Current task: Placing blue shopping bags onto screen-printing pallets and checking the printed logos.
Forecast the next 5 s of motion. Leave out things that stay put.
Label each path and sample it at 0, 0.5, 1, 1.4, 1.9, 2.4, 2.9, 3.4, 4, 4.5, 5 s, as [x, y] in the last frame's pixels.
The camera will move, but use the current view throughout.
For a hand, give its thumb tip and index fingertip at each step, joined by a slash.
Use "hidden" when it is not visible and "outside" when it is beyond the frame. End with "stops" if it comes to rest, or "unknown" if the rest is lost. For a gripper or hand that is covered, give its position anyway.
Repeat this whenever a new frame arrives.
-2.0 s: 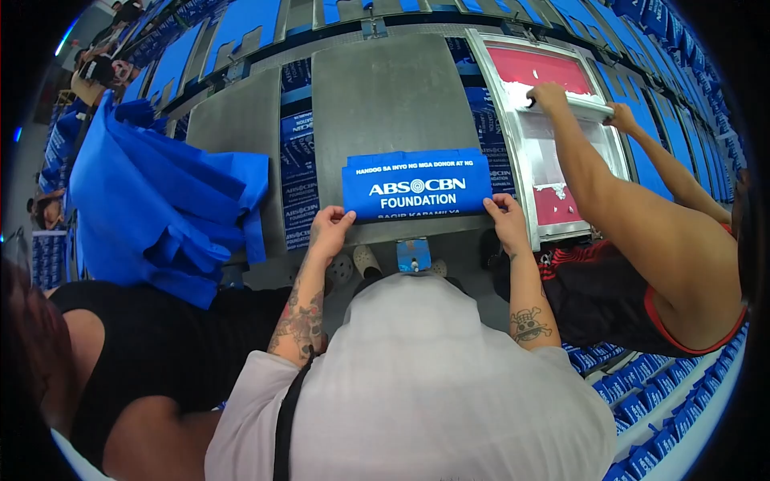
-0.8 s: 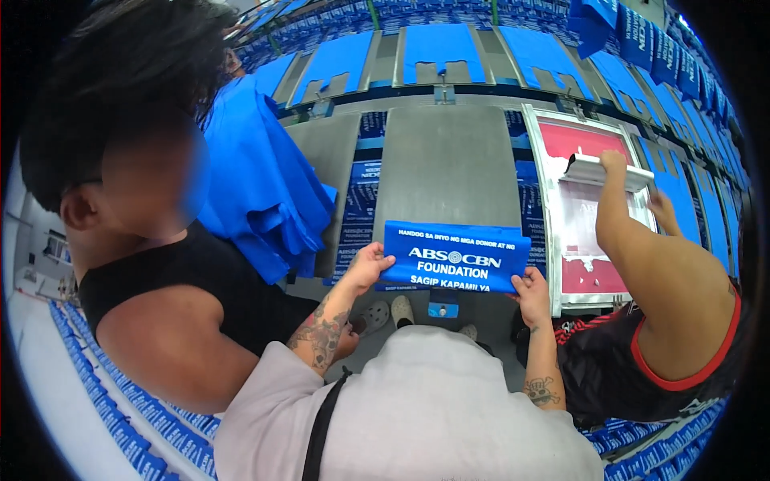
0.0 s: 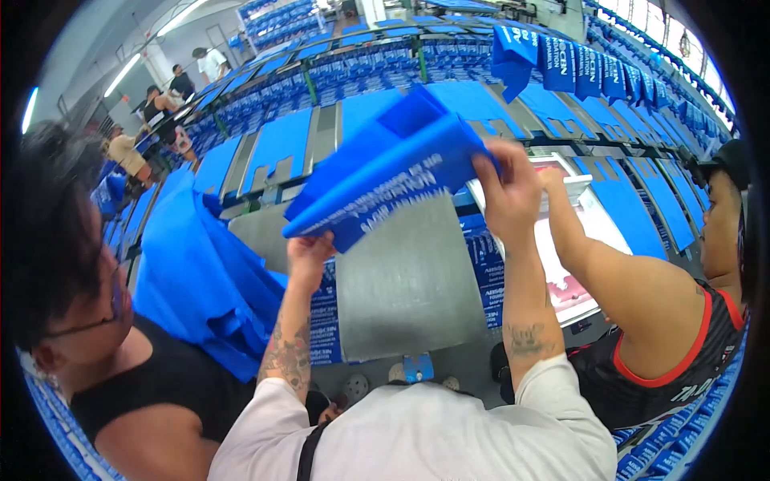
blue printed shopping bag: [391, 168] [312, 25] [321, 74] [320, 70] [320, 70] [320, 70] [320, 70] [320, 70] hidden hidden hidden
left hand: [330, 230]/[326, 222] [311, 77]/[312, 76] [312, 93]/[312, 96] [386, 244]/[384, 242] [391, 325]/[387, 308] [403, 327]/[384, 307] [492, 317]/[485, 304] [533, 331]/[524, 306] [533, 311]/[529, 310] [542, 286]/[538, 287] [534, 279]/[533, 280]
right hand: [476, 155]/[481, 145] [419, 231]/[432, 205] [442, 323]/[444, 316] [444, 321]/[444, 315] [444, 320]/[444, 314] [509, 431]/[509, 431] [532, 425]/[531, 427] [589, 322]/[591, 321] [594, 300]/[595, 278] [601, 275]/[601, 267] [609, 263]/[605, 261]

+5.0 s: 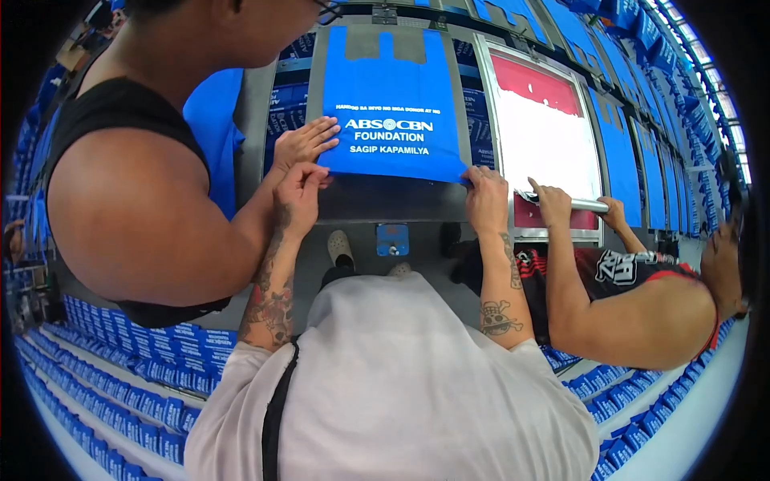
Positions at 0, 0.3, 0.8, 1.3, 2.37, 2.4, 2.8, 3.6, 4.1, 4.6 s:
blue printed shopping bag: [390, 120] [392, 119] [390, 123] [389, 132] [379, 195] [380, 195] [403, 187] [406, 191] [388, 191] [381, 102]
left hand: [320, 170]/[323, 171] [310, 179]/[312, 178] [315, 182]/[316, 179] [314, 206]/[310, 209] [309, 162]/[318, 163] [309, 163]/[316, 164] [311, 165]/[311, 162] [335, 144]/[339, 144] [293, 173]/[290, 143] [255, 111]/[254, 93]
right hand: [473, 184]/[466, 178] [473, 183]/[465, 174] [481, 193]/[473, 186] [472, 219]/[471, 208] [448, 162]/[441, 166] [447, 162]/[441, 165] [471, 158]/[467, 157] [499, 171]/[494, 167] [490, 174]/[490, 154] [519, 121]/[525, 100]

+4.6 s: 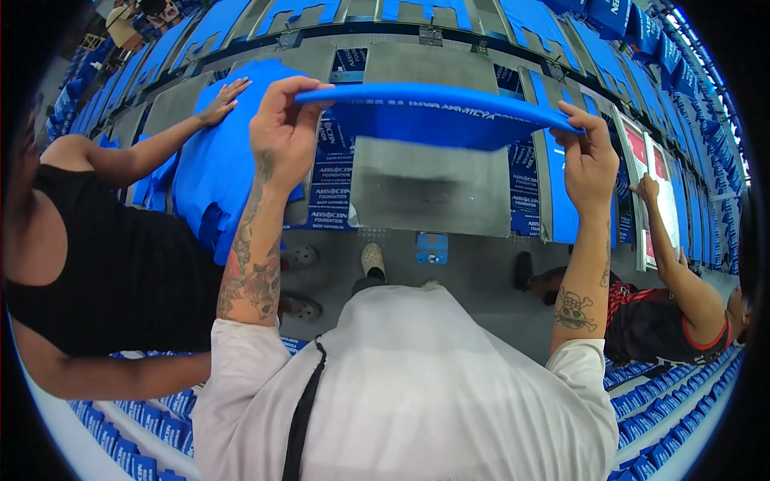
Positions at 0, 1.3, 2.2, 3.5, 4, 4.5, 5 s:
blue printed shopping bag: [433, 115] [408, 184] [412, 56] outside stops
blue printed shopping bag: [562, 180] [562, 180] [562, 180] [562, 180] [562, 180] [562, 180] [584, 167]
left hand: [319, 109]/[320, 91] [350, 193]/[348, 194] [326, 79]/[329, 69] outside/[268, 6] [527, 218]/[521, 209] [552, 236]/[553, 229] [587, 209]/[587, 207]
right hand: [560, 142]/[566, 122] [478, 198]/[486, 199] [510, 56]/[509, 46] [492, 282]/[503, 276] [501, 338]/[501, 337] [585, 278]/[587, 274] [627, 232]/[626, 223]

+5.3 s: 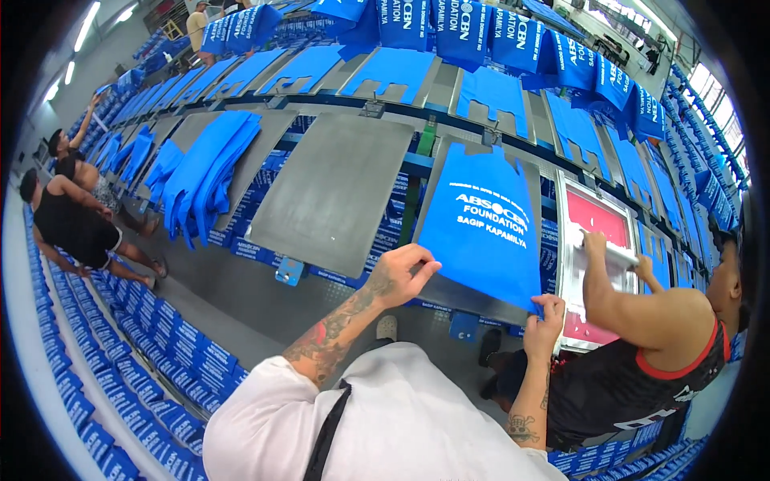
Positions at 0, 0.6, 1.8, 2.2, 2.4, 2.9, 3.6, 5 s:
blue printed shopping bag: [485, 222] [465, 260] [460, 283] [465, 279] [475, 263] [490, 208] [457, 257] [389, 158]
left hand: [434, 265]/[429, 262] [408, 321]/[399, 301] [406, 252]/[419, 257] [401, 244]/[404, 244] [405, 221]/[405, 211] [402, 189]/[409, 176] [400, 238]/[395, 235] [338, 192]/[341, 188]
right hand: [540, 315]/[539, 299] [510, 328]/[511, 319] [523, 281]/[508, 281] [538, 267]/[535, 264] [554, 257]/[555, 249] [567, 243]/[569, 230] [513, 272]/[519, 265] [462, 157]/[462, 153]

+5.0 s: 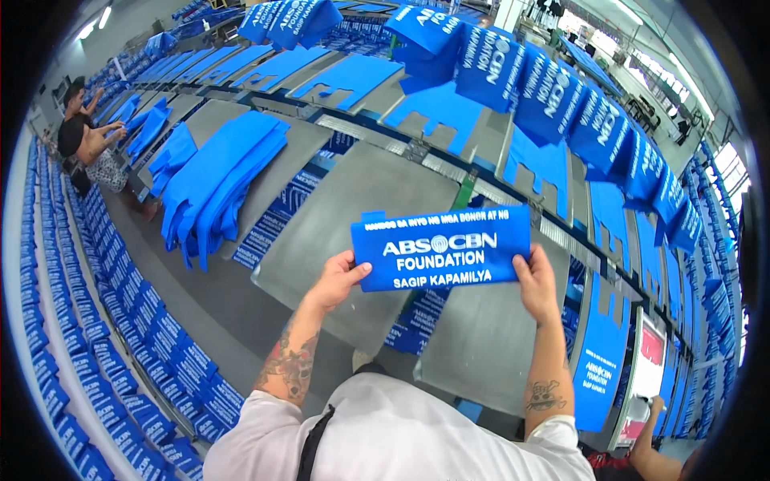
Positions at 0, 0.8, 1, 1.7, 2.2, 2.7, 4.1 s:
blue printed shopping bag: [442, 249] [344, 10] [346, 21] [360, 22] hidden hidden hidden
left hand: [370, 263]/[373, 256] [328, 43]/[328, 47] [320, 49]/[322, 53] [445, 274]/[446, 273] [543, 424]/[546, 412] [548, 420]/[551, 416] [551, 414]/[556, 406]
right hand: [515, 257]/[515, 251] [462, 130]/[472, 109] [478, 256]/[483, 247] [485, 372]/[487, 367] [529, 451]/[530, 447] [562, 452]/[561, 448] [581, 428]/[589, 417]

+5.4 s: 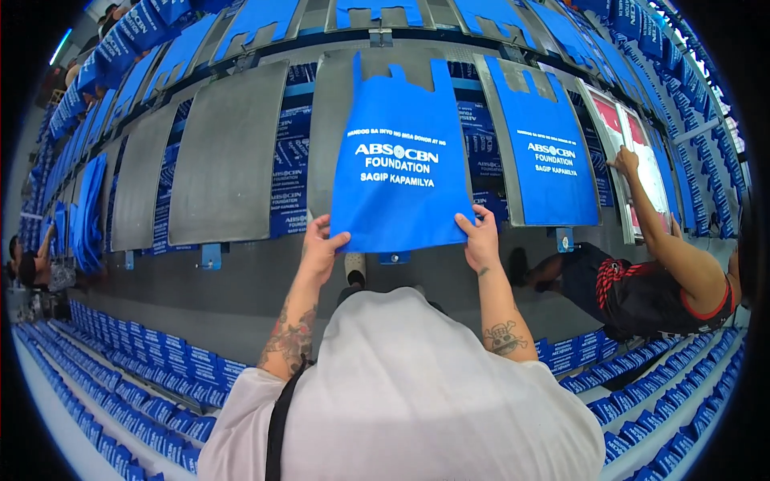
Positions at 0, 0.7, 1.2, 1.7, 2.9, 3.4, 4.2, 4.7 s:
blue printed shopping bag: [398, 162] [398, 203] [394, 137] [384, 107] [387, 185] [384, 216] [474, 150] outside
left hand: [348, 237]/[334, 219] [324, 181]/[325, 184] [296, 116]/[290, 101] [265, 121]/[272, 112] [325, 213]/[319, 217] [320, 234]/[321, 229] [406, 169]/[405, 162] outside
right hand: [461, 215]/[469, 207] [474, 171]/[471, 168] [479, 114]/[489, 79] [482, 111]/[481, 96] [454, 192]/[458, 196] [455, 222]/[450, 210] [540, 158]/[537, 147] outside

